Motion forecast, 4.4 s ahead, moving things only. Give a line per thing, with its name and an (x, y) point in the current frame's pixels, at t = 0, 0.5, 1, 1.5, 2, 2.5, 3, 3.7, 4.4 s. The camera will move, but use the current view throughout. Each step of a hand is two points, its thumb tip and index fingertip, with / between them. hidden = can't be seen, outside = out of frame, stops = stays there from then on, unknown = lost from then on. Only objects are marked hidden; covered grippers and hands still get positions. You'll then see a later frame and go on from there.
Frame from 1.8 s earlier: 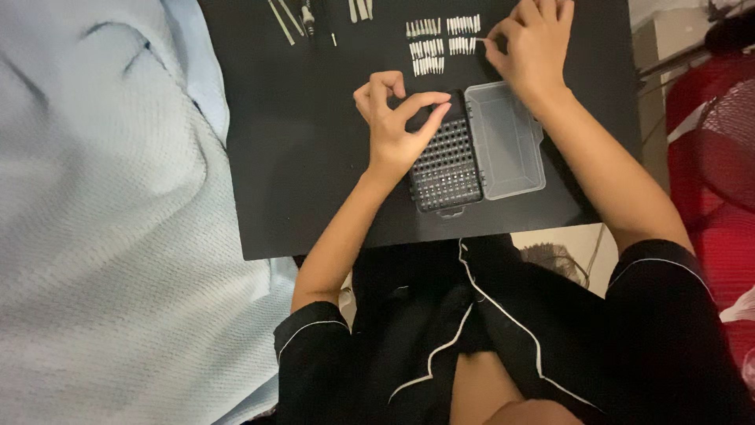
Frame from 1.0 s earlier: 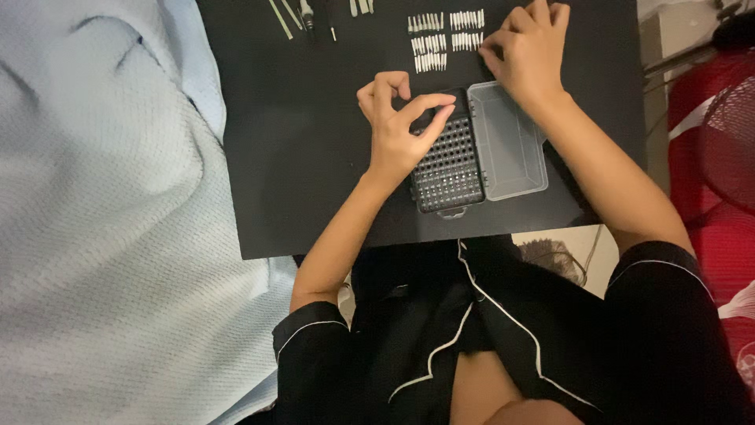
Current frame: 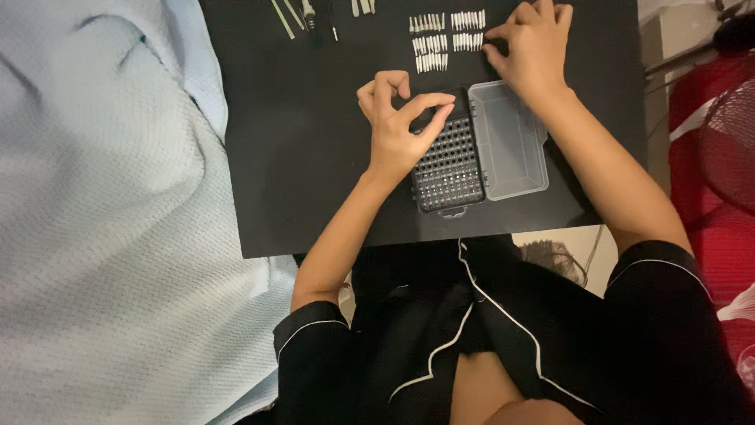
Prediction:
silver screwdriver bit: hidden hidden hidden hidden (429, 140) (436, 132) (440, 132) (456, 55) hidden
silver screwdriver bit: hidden hidden hidden hidden (449, 133) (460, 128) (460, 132) (470, 54) hidden
left hand: (451, 110)/(448, 103) (414, 172)/(411, 166) (412, 171)/(408, 170) (412, 170)/(408, 171) (427, 146)/(419, 141) (426, 138)/(418, 130) (429, 139)/(422, 129) (449, 57)/(447, 51) (458, 50)/(455, 45)
right hand: (497, 50)/(495, 39) (447, 163)/(449, 154) (425, 177)/(429, 169) (427, 176)/(428, 170) (461, 133)/(465, 124) (473, 124)/(473, 120) (471, 129)/(475, 125) (481, 54)/(485, 50) (476, 52)/(479, 48)

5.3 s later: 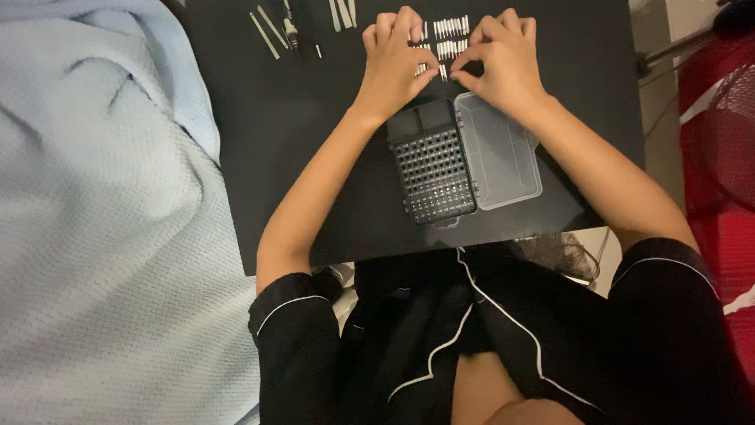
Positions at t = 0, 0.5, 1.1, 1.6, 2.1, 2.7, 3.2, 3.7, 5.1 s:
silver screwdriver bit: hidden hidden hidden hidden hidden hidden (418, 144) (418, 143) (445, 54)
silver screwdriver bit: hidden hidden hidden hidden hidden hidden (427, 138) (427, 139) (449, 58)
left hand: (438, 74)/(431, 69) (439, 72)/(432, 70) (439, 72)/(430, 69) (414, 156)/(407, 149) (411, 191)/(405, 184) (410, 181)/(404, 175) (405, 151)/(397, 144) (405, 150)/(396, 142) (440, 60)/(434, 58)
right hand: (460, 77)/(462, 71) (456, 75)/(458, 70) (455, 73)/(455, 65) (445, 160)/(445, 149) (426, 183)/(424, 175) (422, 179)/(422, 171) (442, 136)/(441, 131) (443, 135)/(442, 131) (460, 58)/(460, 50)

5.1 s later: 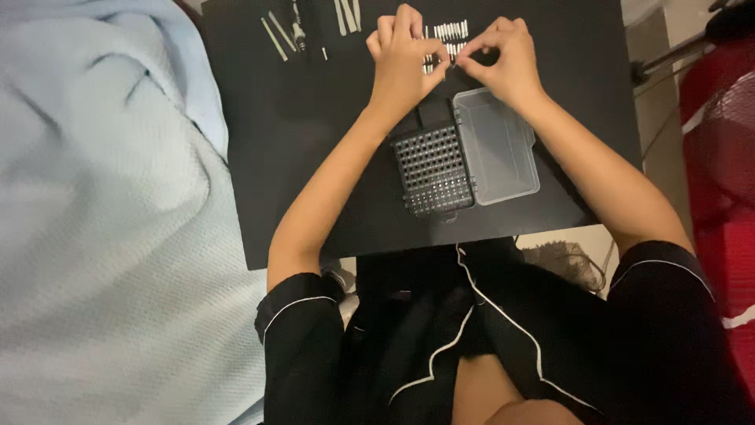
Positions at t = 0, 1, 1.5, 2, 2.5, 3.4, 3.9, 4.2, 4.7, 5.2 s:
silver screwdriver bit: (452, 59) (452, 70) (452, 75) (443, 74) stops
silver screwdriver bit: (455, 63) (456, 70) (456, 73) (453, 74) (443, 74) stops
left hand: (447, 64)/(441, 62) (452, 79)/(446, 73) (451, 80)/(446, 72) (425, 74)/(416, 68) (412, 130)/(402, 123) (426, 181)/(419, 175) (422, 175)/(417, 171) (419, 159)/(410, 155) (418, 155)/(412, 146) (418, 153)/(411, 146)
right hand: (466, 63)/(466, 55) (460, 81)/(463, 72) (465, 82)/(469, 72) (463, 78)/(465, 69) (464, 91)/(467, 84) (440, 177)/(437, 168) (443, 172)/(442, 161) (450, 148)/(452, 140) (457, 143)/(456, 135) (457, 148)/(456, 138)

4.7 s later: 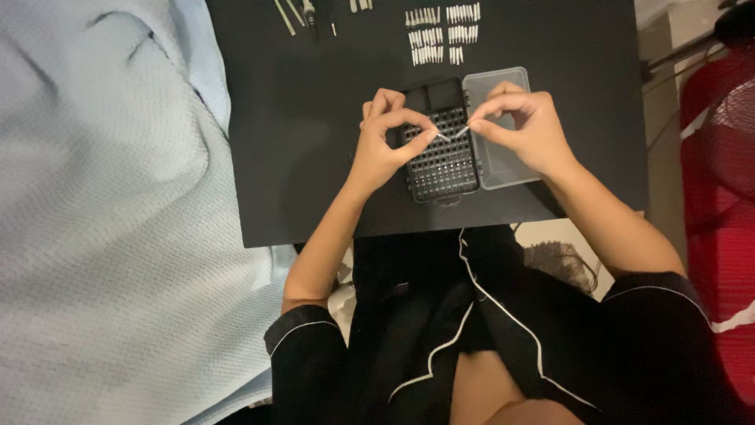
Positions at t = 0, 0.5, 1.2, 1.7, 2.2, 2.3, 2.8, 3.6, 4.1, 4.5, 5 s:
silver screwdriver bit: (444, 137) (441, 136) (475, 52) hidden hidden hidden (477, 55) (464, 57) stops
silver screwdriver bit: (462, 131) (461, 135) (493, 48) (481, 42) (481, 47) (481, 48) (481, 54) (468, 57) stops
left hand: (431, 140)/(426, 130) (432, 138)/(425, 130) (471, 50)/(468, 45) (478, 41)/(474, 37) (478, 53)/(475, 45) (478, 57)/(473, 51) (477, 55)/(472, 50) (447, 88)/(439, 81) (446, 164)/(443, 155) (448, 169)/(442, 163) (447, 167)/(441, 163)
right hand: (473, 130)/(473, 122) (474, 135)/(474, 125) (504, 46)/(506, 36) (490, 43)/(493, 38) (487, 51)/(491, 46) (487, 56)/(491, 51) (490, 58)/(492, 52) (490, 83)/(495, 76) (468, 160)/(467, 146) (462, 168)/(460, 156) (460, 165)/(460, 153)

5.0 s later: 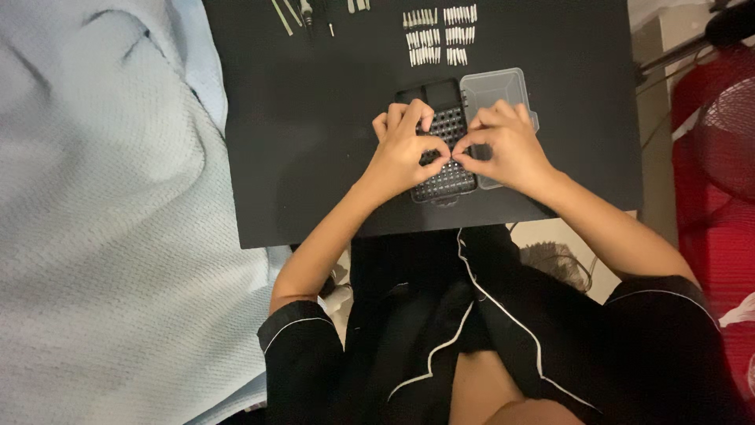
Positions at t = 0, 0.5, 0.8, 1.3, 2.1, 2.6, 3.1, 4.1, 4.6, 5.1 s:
silver screwdriver bit: hidden hidden (455, 133) (460, 115) (459, 114) (471, 61) (477, 47) (474, 52) stops
silver screwdriver bit: hidden hidden (472, 131) (480, 114) (483, 110) (496, 66) (490, 47) (490, 51) stops
left hand: (447, 166)/(440, 162) (447, 164)/(442, 159) (452, 142)/(444, 136) (447, 121)/(441, 110) (448, 118)/(443, 109) (463, 66)/(459, 57) (476, 39)/(474, 32) (481, 64)/(477, 56) (464, 52)/(461, 43) (458, 52)/(453, 47)
right hand: (460, 164)/(459, 152) (469, 155)/(469, 144) (482, 133)/(484, 123) (489, 112)/(490, 109) (491, 109)/(493, 103) (506, 64)/(506, 60) (495, 44)/(499, 36) (489, 64)/(494, 58) (493, 63)/(497, 56) (486, 66)/(494, 56)

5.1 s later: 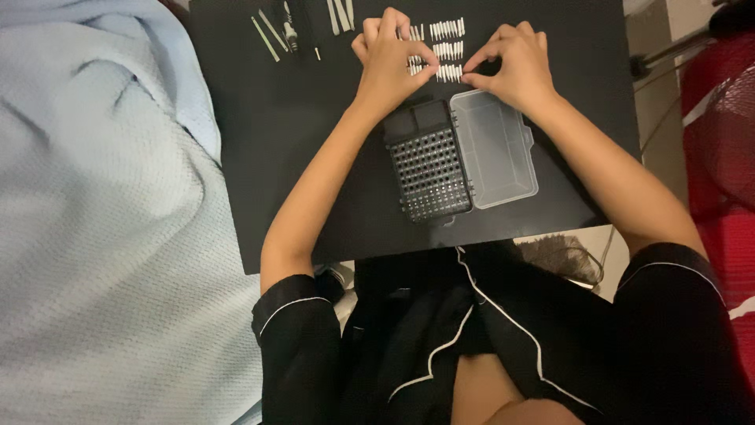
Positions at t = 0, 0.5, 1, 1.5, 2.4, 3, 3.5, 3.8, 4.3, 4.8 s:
silver screwdriver bit: (461, 73) (462, 72) (443, 77) stops
silver screwdriver bit: hidden hidden hidden hidden hidden hidden hidden hidden (443, 129) (442, 108)
silver screwdriver bit: hidden hidden hidden hidden hidden hidden hidden hidden (462, 118) (464, 102)
left hand: (436, 72)/(430, 68) (432, 75)/(427, 70) (428, 135)/(421, 128) (444, 178)/(437, 170) (442, 174)/(436, 170) (441, 173)/(436, 171) (443, 173)/(437, 170) (441, 171)/(437, 167) (435, 137)/(428, 132) (429, 111)/(429, 105)
right hand: (465, 82)/(472, 72) (462, 86)/(476, 73) (472, 121)/(477, 107) (459, 176)/(457, 164) (454, 171)/(452, 160) (453, 171)/(451, 161) (455, 172)/(452, 161) (456, 169)/(456, 157) (474, 117)/(478, 109) (477, 97)/(476, 99)

